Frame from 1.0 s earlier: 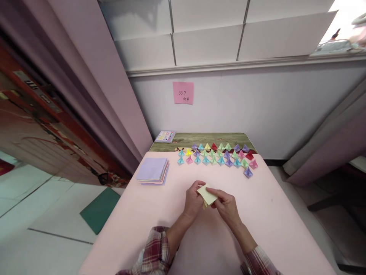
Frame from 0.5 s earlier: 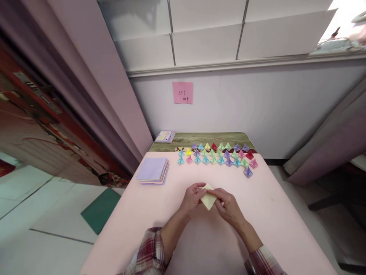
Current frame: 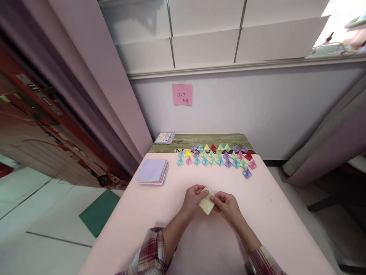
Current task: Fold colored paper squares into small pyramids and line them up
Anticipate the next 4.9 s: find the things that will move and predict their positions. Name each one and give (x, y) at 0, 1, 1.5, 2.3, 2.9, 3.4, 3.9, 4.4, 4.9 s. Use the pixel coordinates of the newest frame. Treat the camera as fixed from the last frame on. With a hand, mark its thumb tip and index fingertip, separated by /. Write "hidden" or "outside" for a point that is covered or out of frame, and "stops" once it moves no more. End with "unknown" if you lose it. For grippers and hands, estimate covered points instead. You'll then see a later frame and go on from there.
pale yellow folded paper: (207, 203) (209, 193) (209, 193) (210, 196) (208, 201) (205, 200) (210, 198) (208, 199) (206, 205)
left hand: (208, 191)/(207, 191) (206, 194)/(207, 188) (207, 196)/(208, 190) (206, 192)/(207, 193) (208, 195)/(206, 193) (205, 191)/(204, 193) (210, 195)/(207, 198) (212, 201)/(207, 198) (210, 207)/(206, 208)
right hand: (211, 197)/(212, 202) (218, 196)/(214, 189) (218, 195)/(215, 190) (217, 197)/(214, 192) (213, 199)/(213, 191) (208, 206)/(208, 206) (214, 197)/(213, 194) (212, 201)/(212, 205) (212, 208)/(210, 207)

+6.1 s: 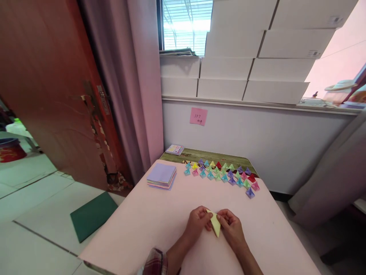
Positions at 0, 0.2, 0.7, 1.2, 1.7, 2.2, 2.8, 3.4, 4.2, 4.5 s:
pale yellow folded paper: (215, 222) (214, 222) (212, 218) (212, 216) (216, 216) (218, 214) (215, 197) (213, 184) (210, 184) (210, 185)
left hand: (212, 213)/(212, 217) (215, 219)/(214, 221) (216, 218)/(214, 220) (216, 214)/(213, 220) (219, 215)/(215, 220) (223, 221)/(220, 223) (218, 201)/(215, 205) (210, 186)/(209, 190) (207, 184)/(206, 185) (207, 184)/(207, 185)
right hand: (218, 216)/(219, 217) (217, 216)/(218, 217) (215, 215)/(214, 216) (216, 212)/(216, 218) (219, 209)/(216, 215) (223, 209)/(219, 215) (219, 195)/(219, 197) (218, 182)/(217, 186) (215, 182)/(213, 186) (215, 182)/(213, 186)

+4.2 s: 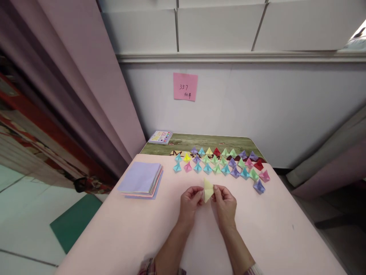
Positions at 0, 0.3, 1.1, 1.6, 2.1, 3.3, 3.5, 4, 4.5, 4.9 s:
pale yellow folded paper: (208, 190) (208, 191) (206, 191) (207, 191) (206, 190) (210, 195) (209, 195) (205, 193) (207, 191) (199, 190)
left hand: (204, 192)/(203, 191) (204, 192)/(204, 191) (206, 196)/(203, 195) (206, 195)/(202, 193) (205, 195)/(203, 192) (212, 198)/(209, 196) (211, 197)/(208, 196) (205, 193)/(203, 190) (206, 194)/(207, 193) (200, 189)/(201, 192)
right hand: (215, 187)/(213, 189) (215, 187)/(213, 189) (213, 188)/(213, 190) (213, 188)/(212, 190) (212, 188)/(211, 189) (211, 188)/(208, 190) (212, 187)/(208, 190) (212, 188)/(208, 189) (214, 190)/(212, 188) (208, 189)/(203, 190)

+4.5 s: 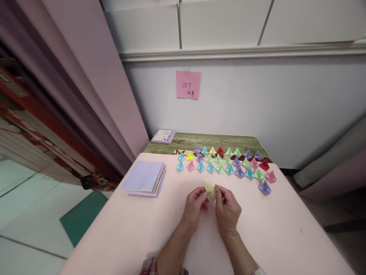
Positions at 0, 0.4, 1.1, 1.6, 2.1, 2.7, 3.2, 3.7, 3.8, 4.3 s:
pale yellow folded paper: (210, 191) (202, 190) (208, 196) (209, 196) (208, 199) (209, 192) (204, 192) (207, 197) (208, 198) (208, 191)
left hand: (209, 194)/(210, 193) (203, 189)/(204, 192) (206, 194)/(210, 196) (208, 194)/(207, 196) (209, 196)/(204, 187) (211, 194)/(209, 197) (203, 188)/(202, 194) (204, 191)/(203, 189) (206, 191)/(206, 193) (208, 195)/(205, 190)
right hand: (217, 191)/(216, 188) (212, 189)/(206, 190) (212, 194)/(213, 200) (213, 193)/(215, 197) (210, 193)/(209, 193) (213, 189)/(213, 193) (207, 194)/(210, 200) (210, 192)/(210, 190) (211, 191)/(210, 191) (214, 193)/(211, 187)

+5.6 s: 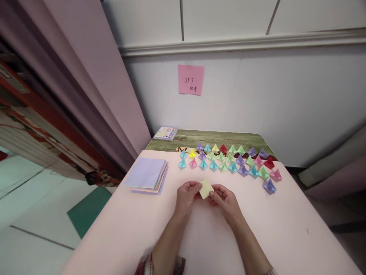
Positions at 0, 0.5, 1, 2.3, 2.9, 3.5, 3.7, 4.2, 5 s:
pale yellow folded paper: (205, 189) (210, 193) (209, 188) (212, 194) (205, 187) (207, 186) (211, 197) (209, 188) (208, 189)
left hand: (202, 184)/(200, 186) (207, 189)/(206, 190) (205, 186)/(203, 186) (210, 193)/(207, 192) (206, 188)/(202, 187) (207, 187)/(206, 191) (211, 192)/(208, 196) (212, 194)/(210, 198) (209, 188)/(207, 193)
right hand: (211, 191)/(209, 189) (214, 188)/(212, 191) (213, 190)/(211, 185) (215, 188)/(213, 189) (208, 191)/(206, 189) (209, 190)/(207, 190) (211, 189)/(210, 190) (216, 186)/(216, 183) (210, 191)/(210, 193)

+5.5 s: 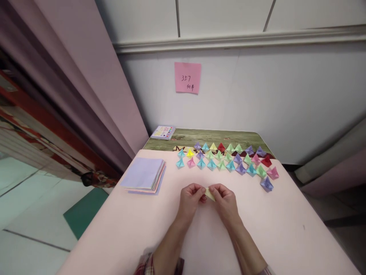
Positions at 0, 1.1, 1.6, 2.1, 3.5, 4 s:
pale yellow folded paper: (209, 193) (206, 188) (207, 191) (208, 195) (206, 188) (204, 187)

